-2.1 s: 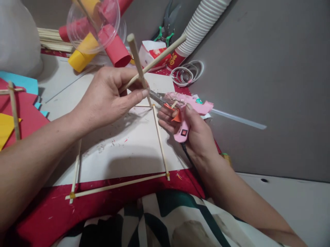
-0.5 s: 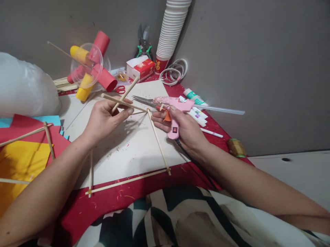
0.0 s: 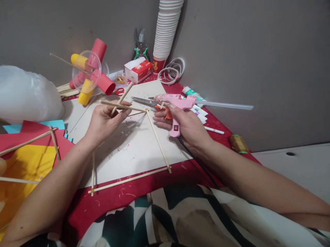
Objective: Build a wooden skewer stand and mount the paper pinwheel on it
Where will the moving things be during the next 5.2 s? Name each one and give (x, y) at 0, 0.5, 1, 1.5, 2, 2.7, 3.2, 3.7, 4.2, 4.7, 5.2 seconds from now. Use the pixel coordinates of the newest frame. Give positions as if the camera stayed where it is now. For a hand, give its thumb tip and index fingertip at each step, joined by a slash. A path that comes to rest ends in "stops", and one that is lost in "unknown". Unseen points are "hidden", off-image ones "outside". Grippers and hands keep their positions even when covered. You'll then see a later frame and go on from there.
pink hot glue gun: (175, 107) (189, 115) (201, 121) stops
crossed pair of joined wooden skewers: (118, 105) (117, 104) (119, 104) (123, 106) (131, 96) (130, 103) (131, 106) (126, 104) (121, 102) stops
left hand: (135, 112)/(131, 110) (136, 112)/(131, 113) (134, 111)/(131, 112) (132, 114)/(135, 115) (133, 114)/(130, 117) (129, 115)/(131, 116) (128, 117)/(132, 116) (121, 124)/(125, 110) (82, 129)/(82, 133) (97, 135)/(87, 142) (99, 135)/(95, 125)

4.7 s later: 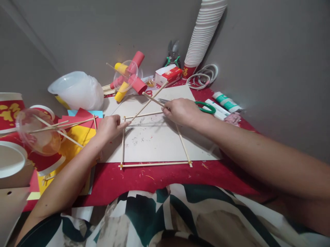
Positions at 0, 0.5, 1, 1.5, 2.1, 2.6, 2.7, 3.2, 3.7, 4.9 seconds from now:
pink hot glue gun: (233, 120) (233, 120) (233, 120) (233, 120) (233, 120) (233, 120) (233, 120) (233, 120) (233, 120) outside
crossed pair of joined wooden skewers: (152, 98) (151, 99) (150, 96) (145, 85) (146, 82) (159, 89) (158, 92) (157, 96) (151, 94) (146, 86)
left hand: (128, 122)/(119, 127) (128, 123)/(126, 116) (128, 121)/(127, 119) (128, 121)/(129, 119) (130, 121)/(130, 119) (130, 123)/(128, 116) (131, 124)/(129, 117) (130, 122)/(128, 118) (132, 120)/(133, 123) (131, 118)/(132, 120)
right hand: (165, 109)/(165, 113) (164, 109)/(166, 113) (164, 111)/(166, 113) (152, 122)/(152, 126) (133, 107)/(134, 109) (134, 113)/(134, 113) (134, 114)/(134, 115) (135, 116)/(134, 118) (145, 121)/(146, 122) outside/(301, 92)

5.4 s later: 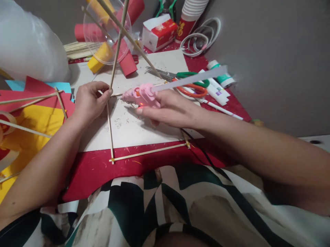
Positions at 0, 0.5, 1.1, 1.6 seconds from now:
pink hot glue gun: (143, 96) (128, 95) (128, 93) (130, 91)
crossed pair of joined wooden skewers: (122, 29) (128, 28) (95, 49) (82, 8)
left hand: (110, 92)/(110, 93) (112, 89)/(111, 92) (103, 83)/(105, 88) (99, 86)/(100, 91)
right hand: (134, 114)/(142, 112) (120, 107)/(128, 112) (118, 103)/(125, 110) (122, 102)/(128, 110)

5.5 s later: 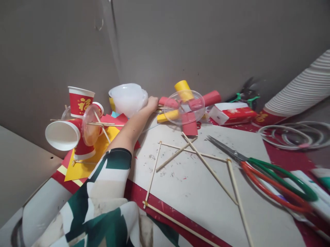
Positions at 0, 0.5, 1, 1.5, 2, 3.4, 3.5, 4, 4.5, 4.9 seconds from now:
pink hot glue gun: hidden hidden outside (329, 177) (307, 174) (315, 187) (328, 198) hidden hidden hidden
single wooden skewer: hidden (170, 77) (168, 61) (190, 17) hidden (219, 199) (224, 204) (262, 238) (242, 214) (234, 211)
single wooden skewer: hidden (172, 73) (173, 51) (195, 13) hidden (238, 186) (248, 189) (294, 232) hidden outside
left hand: (159, 104)/(162, 104) (161, 93)/(161, 95) (164, 73)/(165, 75) (182, 42)/(185, 44) outside (240, 202)/(232, 199) (262, 216)/(238, 204) outside/(270, 233) (323, 223)/(285, 196) (269, 215)/(285, 209)

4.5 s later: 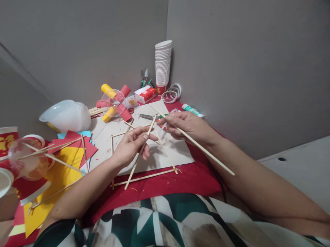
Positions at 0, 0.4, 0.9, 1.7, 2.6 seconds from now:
single wooden skewer: (141, 151) (139, 152) (140, 146) (132, 161) (135, 155)
single wooden skewer: (191, 139) (183, 148) (175, 153) (176, 147) (177, 150)
left hand: (154, 134)/(153, 132) (148, 144)/(153, 137) (150, 129)/(153, 142) (142, 127)/(145, 129) (150, 131)/(147, 146)
right hand: (164, 116)/(159, 126) (154, 134)/(155, 142) (149, 140)/(158, 147) (151, 132)/(155, 141) (151, 137)/(156, 147)

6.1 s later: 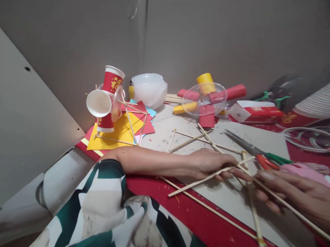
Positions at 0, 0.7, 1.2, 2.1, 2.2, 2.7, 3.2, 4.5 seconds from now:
single wooden skewer: (211, 176) (209, 179) (212, 179) (206, 178) (206, 179) (209, 181) (219, 173) (229, 178)
single wooden skewer: (276, 196) (296, 218) (282, 207) (301, 215) (303, 217) (285, 210) (300, 203) (328, 229)
left hand: (240, 167)/(240, 170) (251, 166)/(243, 171) (249, 169)/(240, 173) (247, 169)/(247, 173) (247, 169)/(248, 172) (246, 169)/(240, 171) (249, 155)/(250, 166) (272, 175)/(263, 179)
right hand: (256, 173)/(261, 193) (243, 182)/(253, 191) (244, 188)/(248, 187) (239, 175)/(247, 185) (239, 176)/(246, 185) (243, 181)/(245, 173) (258, 174)/(251, 173) (273, 159)/(277, 175)

